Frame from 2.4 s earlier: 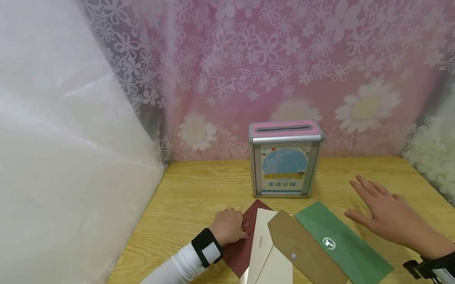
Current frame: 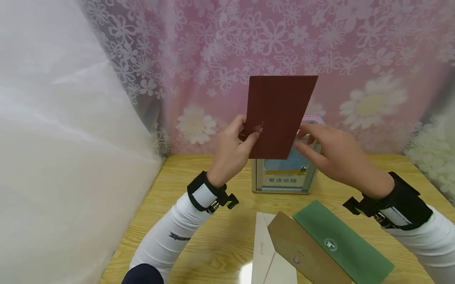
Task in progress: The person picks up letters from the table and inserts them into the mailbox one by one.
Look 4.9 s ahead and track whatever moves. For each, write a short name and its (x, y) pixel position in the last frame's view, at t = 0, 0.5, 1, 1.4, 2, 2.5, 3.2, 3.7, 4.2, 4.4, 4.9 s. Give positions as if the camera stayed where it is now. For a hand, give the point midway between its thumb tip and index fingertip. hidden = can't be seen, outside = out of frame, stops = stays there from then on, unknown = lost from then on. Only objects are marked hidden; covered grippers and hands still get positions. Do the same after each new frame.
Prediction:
dark red envelope: (278, 117) (290, 76) (293, 82) (295, 101) (288, 111) (285, 121) hidden hidden hidden hidden hidden
left hand: (260, 128) (272, 89) (277, 93) (278, 105) (275, 99) (272, 119) (272, 123) (259, 132) (256, 165) (259, 184) (266, 222)
right hand: (298, 139) (312, 95) (314, 97) (321, 67) (305, 98) (302, 116) (306, 120) (331, 131) (345, 156) (343, 165) (338, 182)

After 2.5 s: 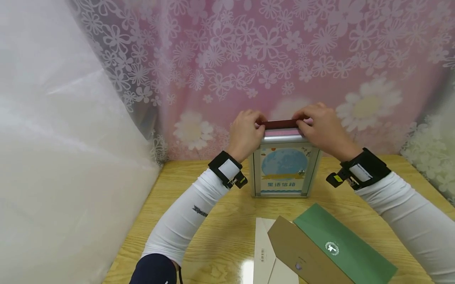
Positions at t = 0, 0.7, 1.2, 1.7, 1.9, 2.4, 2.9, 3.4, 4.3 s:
cream envelope: (271, 261) (271, 261) (271, 261) (271, 261) (271, 261) (271, 261) (271, 261) (268, 259) (255, 247)
left hand: (268, 123) (268, 127) (255, 136) (252, 170) (256, 189) (264, 228) (264, 230) (261, 227) (251, 207)
right hand: (298, 120) (301, 124) (327, 134) (341, 159) (340, 168) (336, 185) (332, 191) (325, 200) (321, 208)

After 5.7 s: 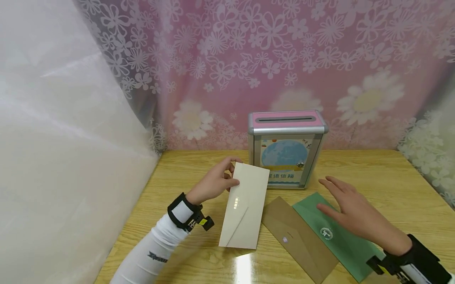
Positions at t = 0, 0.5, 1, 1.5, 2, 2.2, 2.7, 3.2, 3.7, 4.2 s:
cream envelope: (245, 205) (272, 198) (290, 182) (303, 142) (311, 97) (311, 81) (302, 79) (294, 100) (288, 106) (285, 116)
left hand: (245, 171) (266, 168) (276, 156) (283, 144) (286, 104) (285, 93) (280, 88) (276, 104) (274, 92) (271, 112)
right hand: (320, 193) (302, 196) (310, 187) (325, 152) (332, 109) (331, 93) (319, 87) (321, 64) (310, 93) (304, 111)

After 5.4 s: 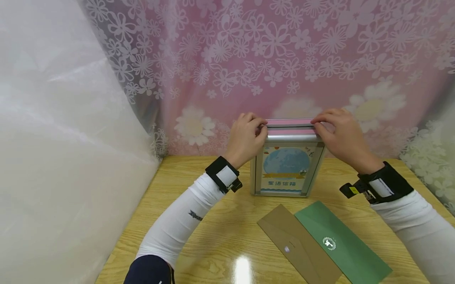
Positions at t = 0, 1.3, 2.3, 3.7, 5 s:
brown kraft envelope: (299, 245) (299, 245) (305, 247) (295, 238) (303, 203)
left hand: (269, 126) (265, 185) (280, 228) (273, 209) (291, 180)
right hand: (316, 124) (343, 158) (339, 179) (334, 190) (317, 200)

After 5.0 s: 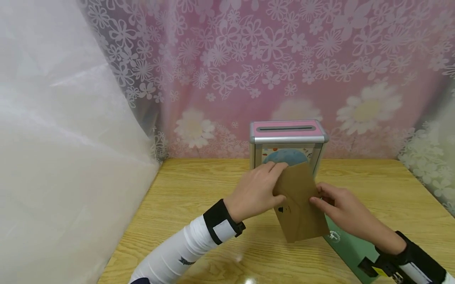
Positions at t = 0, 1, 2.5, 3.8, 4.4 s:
brown kraft envelope: (300, 203) (312, 123) (297, 104) (286, 124) hidden
left hand: (289, 181) (290, 132) (277, 109) (273, 121) (272, 126)
right hand: (315, 200) (330, 127) (317, 83) (305, 119) (304, 126)

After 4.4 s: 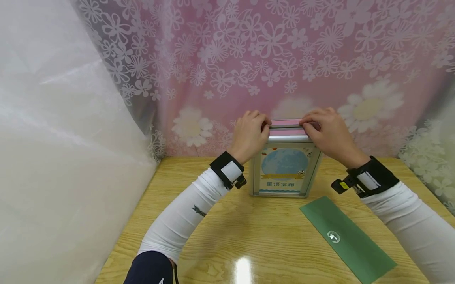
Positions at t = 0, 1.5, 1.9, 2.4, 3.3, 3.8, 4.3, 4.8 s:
green envelope: (346, 237) (346, 237) (346, 237) (346, 237) (348, 240) (340, 242) (338, 243) (336, 237)
left hand: (272, 125) (303, 169) (311, 195) (321, 213) (322, 222) (317, 221) (312, 215) (316, 198)
right hand: (304, 125) (341, 151) (340, 160) (338, 170) (340, 176) (340, 178) (339, 179) (332, 189)

